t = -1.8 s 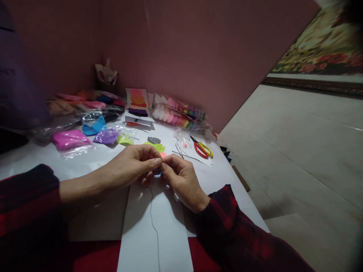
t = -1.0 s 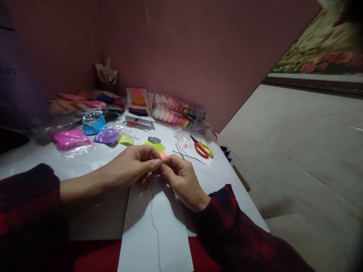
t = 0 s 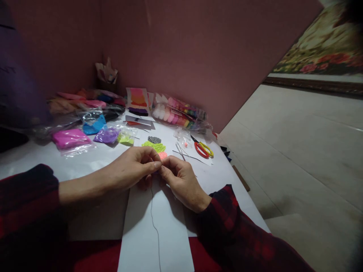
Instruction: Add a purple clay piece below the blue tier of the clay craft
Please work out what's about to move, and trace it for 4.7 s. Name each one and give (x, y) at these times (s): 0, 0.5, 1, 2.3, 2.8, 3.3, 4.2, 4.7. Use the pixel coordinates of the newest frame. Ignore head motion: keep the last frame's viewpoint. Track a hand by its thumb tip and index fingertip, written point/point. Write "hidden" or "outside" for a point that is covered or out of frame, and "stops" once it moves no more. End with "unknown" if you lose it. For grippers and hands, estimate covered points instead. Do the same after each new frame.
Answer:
left hand: (166, 164)/(160, 167) (165, 165)/(160, 168) (164, 157)/(160, 161) (164, 157)/(159, 158) (164, 159)/(160, 157) (167, 161)/(166, 155) (165, 163)/(165, 153) (164, 159)/(165, 158)
right hand: (156, 166)/(156, 171) (156, 166)/(155, 172) (156, 166)/(154, 163) (161, 165)/(157, 160) (161, 164)/(161, 156) (165, 160)/(162, 158) (166, 160)/(160, 157) (166, 159)/(170, 164)

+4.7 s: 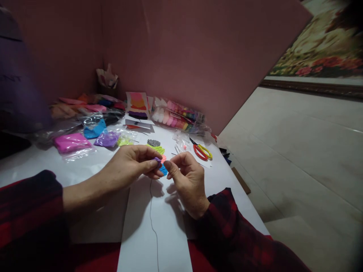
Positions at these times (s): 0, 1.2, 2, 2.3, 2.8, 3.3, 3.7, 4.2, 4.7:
left hand: (163, 163)/(164, 161) (164, 162)/(164, 159) (164, 156)/(164, 165) (169, 164)/(166, 164) (166, 164)/(164, 165) (163, 156)/(161, 162) (168, 162)/(163, 162) (166, 162)/(163, 166) (167, 160)/(162, 169)
right hand: (165, 162)/(169, 167) (159, 167)/(159, 166) (164, 162)/(163, 164) (166, 162)/(163, 163) (165, 161)/(163, 161) (167, 163)/(162, 159) (168, 163)/(163, 161) (164, 164)/(160, 159) (164, 165)/(160, 163)

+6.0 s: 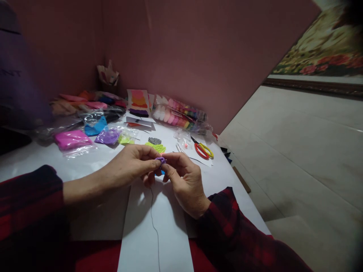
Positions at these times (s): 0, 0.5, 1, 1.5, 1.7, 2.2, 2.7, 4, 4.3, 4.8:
left hand: (165, 162)/(162, 168) (166, 167)/(164, 167) (167, 168)/(164, 170) (167, 168)/(163, 169) (167, 168)/(163, 170) (165, 170)/(159, 172) (166, 172)/(159, 174) (162, 169)/(160, 171) stops
right hand: (162, 165)/(161, 158) (163, 164)/(160, 161) (162, 165)/(159, 164) (161, 166)/(159, 164) (162, 166)/(159, 164) (161, 167)/(157, 166) (161, 168)/(157, 168) stops

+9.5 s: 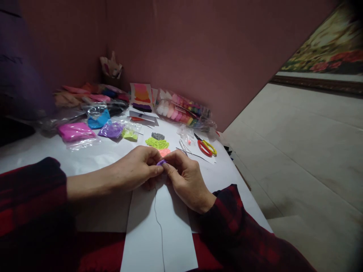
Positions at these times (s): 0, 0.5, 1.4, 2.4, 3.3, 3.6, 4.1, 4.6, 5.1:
small purple clay piece: (162, 162) (161, 163) (161, 162) hidden (167, 153) (165, 156) (165, 156) (165, 156) (169, 154)
left hand: (167, 168)/(163, 169) (167, 169)/(163, 169) (164, 167)/(162, 169) (174, 153)/(166, 162) (169, 150)/(170, 148) (168, 150)/(166, 152) (177, 153)/(173, 165) (172, 150)/(167, 160) (179, 158)/(176, 160)
right hand: (165, 164)/(163, 166) (165, 165)/(163, 166) (163, 164)/(163, 165) (168, 162)/(166, 153) (167, 157)/(166, 156) (167, 160)/(165, 157) (169, 159)/(167, 160) (170, 159)/(169, 157) (169, 158)/(169, 155)

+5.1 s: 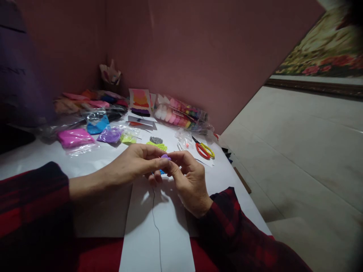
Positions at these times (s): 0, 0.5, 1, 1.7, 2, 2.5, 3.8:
left hand: (175, 161)/(173, 163) (169, 157)/(167, 165) (170, 158)/(168, 162) (173, 157)/(169, 162) (169, 158)/(169, 162) (168, 157)/(168, 161) (168, 162)/(166, 157)

